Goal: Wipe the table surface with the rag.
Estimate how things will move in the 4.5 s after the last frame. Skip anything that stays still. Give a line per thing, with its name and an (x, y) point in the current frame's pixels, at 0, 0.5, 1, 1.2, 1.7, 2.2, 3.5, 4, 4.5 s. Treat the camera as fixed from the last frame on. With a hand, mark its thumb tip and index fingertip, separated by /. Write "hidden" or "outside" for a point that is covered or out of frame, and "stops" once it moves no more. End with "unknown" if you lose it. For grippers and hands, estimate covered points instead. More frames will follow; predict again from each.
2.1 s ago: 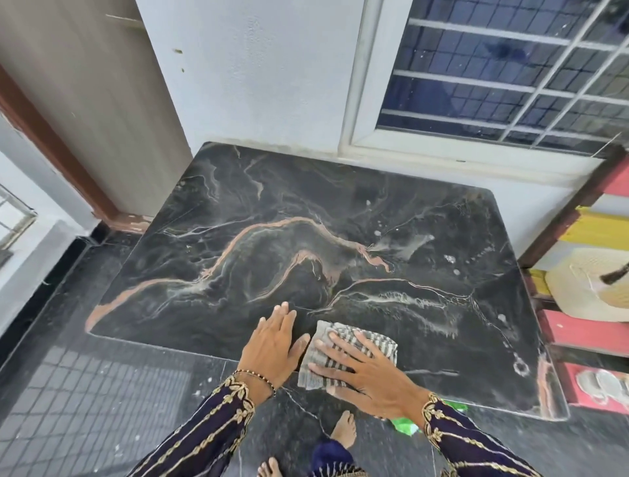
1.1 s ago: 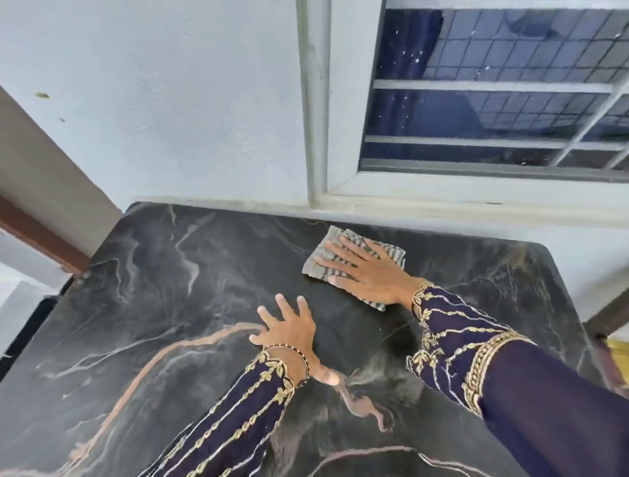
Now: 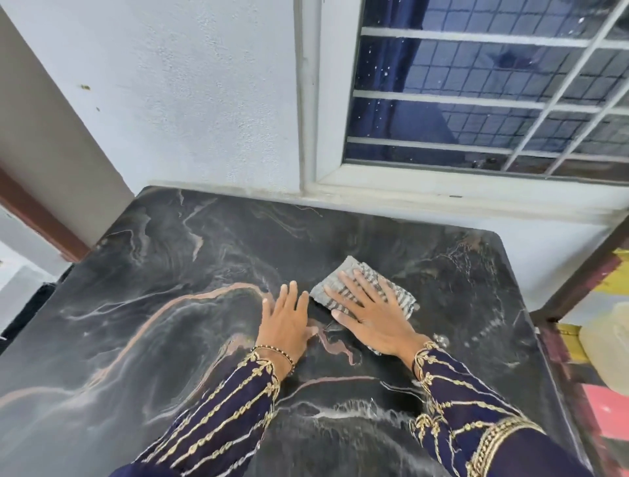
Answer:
grey striped rag: (364, 298) (352, 467) outside outside (411, 289) (411, 227) (468, 437) outside outside
left hand: (317, 324)/(303, 284) outside/(297, 438) outside/(322, 455) outside/(341, 437) (396, 335)/(349, 278) (386, 331)/(331, 274) (428, 445)/(400, 400) outside/(421, 470) outside/(460, 441)
right hand: (337, 310)/(328, 286) outside outside outside/(358, 475) (391, 300)/(377, 277) (392, 232)/(382, 215) (431, 469)/(409, 423) outside outside

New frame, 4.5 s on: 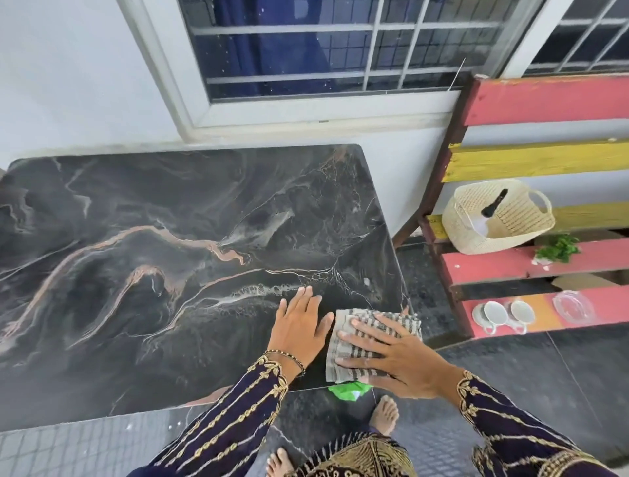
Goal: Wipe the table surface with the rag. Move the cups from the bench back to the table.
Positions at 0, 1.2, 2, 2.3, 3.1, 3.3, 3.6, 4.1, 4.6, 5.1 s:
grey striped rag: (371, 344) (353, 245) (329, 166) (334, 160) (368, 208) (403, 221) (468, 233) (518, 215) (498, 224) (498, 224)
left hand: (328, 312)/(318, 293) (332, 237)/(318, 234) (314, 167)/(302, 179) (318, 172)/(302, 182) (375, 194)/(362, 191) (417, 200)/(404, 199) (474, 211)/(460, 215) (498, 229)/(488, 234) (496, 275)/(483, 274) (488, 314)/(474, 304)
right hand: (363, 369)/(341, 351) (358, 252)/(338, 244) (322, 158)/(307, 152) (324, 152)/(312, 142) (381, 192)/(379, 177) (424, 198)/(417, 195) (498, 197)/(489, 202) (548, 186)/(542, 190) (538, 249)/(535, 247) (513, 330)/(509, 304)

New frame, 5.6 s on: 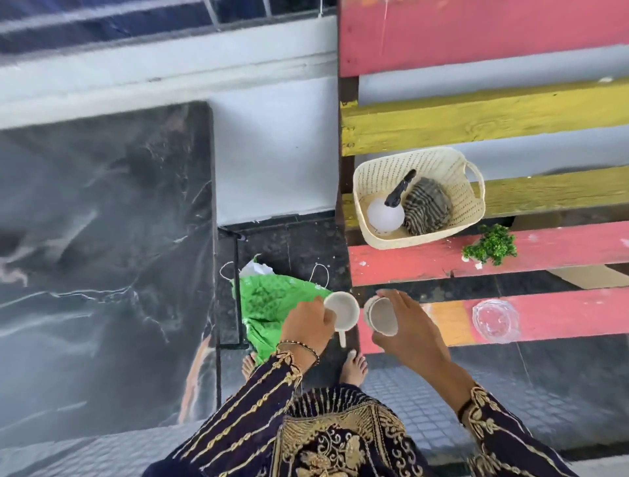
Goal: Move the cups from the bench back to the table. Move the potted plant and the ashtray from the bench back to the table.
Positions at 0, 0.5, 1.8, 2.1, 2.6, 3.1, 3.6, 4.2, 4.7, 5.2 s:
white cup: (341, 312) (156, 304) outside outside outside stops
white cup: (380, 315) (208, 299) outside outside stops
small green potted plant: (490, 246) (490, 246) (490, 246) (490, 246) (490, 246) (490, 246) (490, 246) (473, 262) (346, 297) (62, 318)
clear glass ashtray: (495, 320) (495, 320) (495, 320) (495, 320) (495, 320) (495, 320) (493, 317) (477, 318) (378, 322) (82, 354)
left hand: (326, 306)/(318, 308) (129, 307)/(133, 316) outside outside outside (298, 294)/(301, 275) (474, 266)/(497, 245) (467, 258)/(476, 253) (328, 324)/(338, 309) outside
right hand: (371, 334)/(378, 293) (197, 329)/(195, 268) outside outside outside/(14, 300) (336, 322)/(352, 299) (480, 332)/(511, 310) (461, 333)/(479, 300) (358, 347)/(375, 294) (63, 399)/(79, 310)

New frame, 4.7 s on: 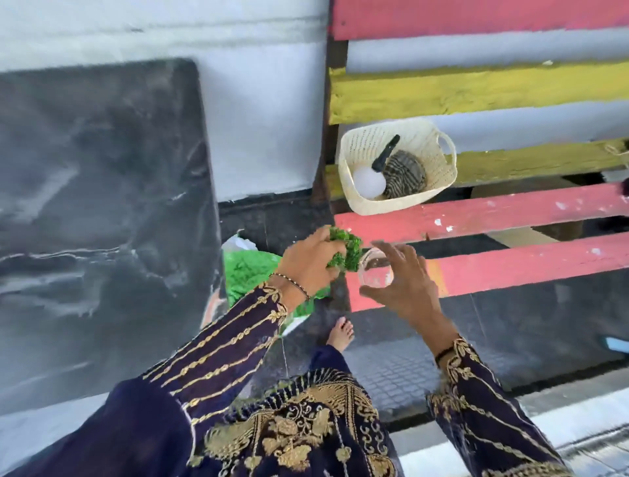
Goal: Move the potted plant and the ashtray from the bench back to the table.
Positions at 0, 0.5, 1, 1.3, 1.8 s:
small green potted plant: (344, 250) (52, 271) outside outside outside
clear glass ashtray: (375, 269) (85, 302) outside (13, 129) (9, 97)
left hand: (335, 268)/(342, 255) outside/(2, 288) outside outside outside
right hand: (359, 291)/(372, 243) (83, 341)/(89, 252) outside/(6, 165) (16, 157)/(37, 107) outside

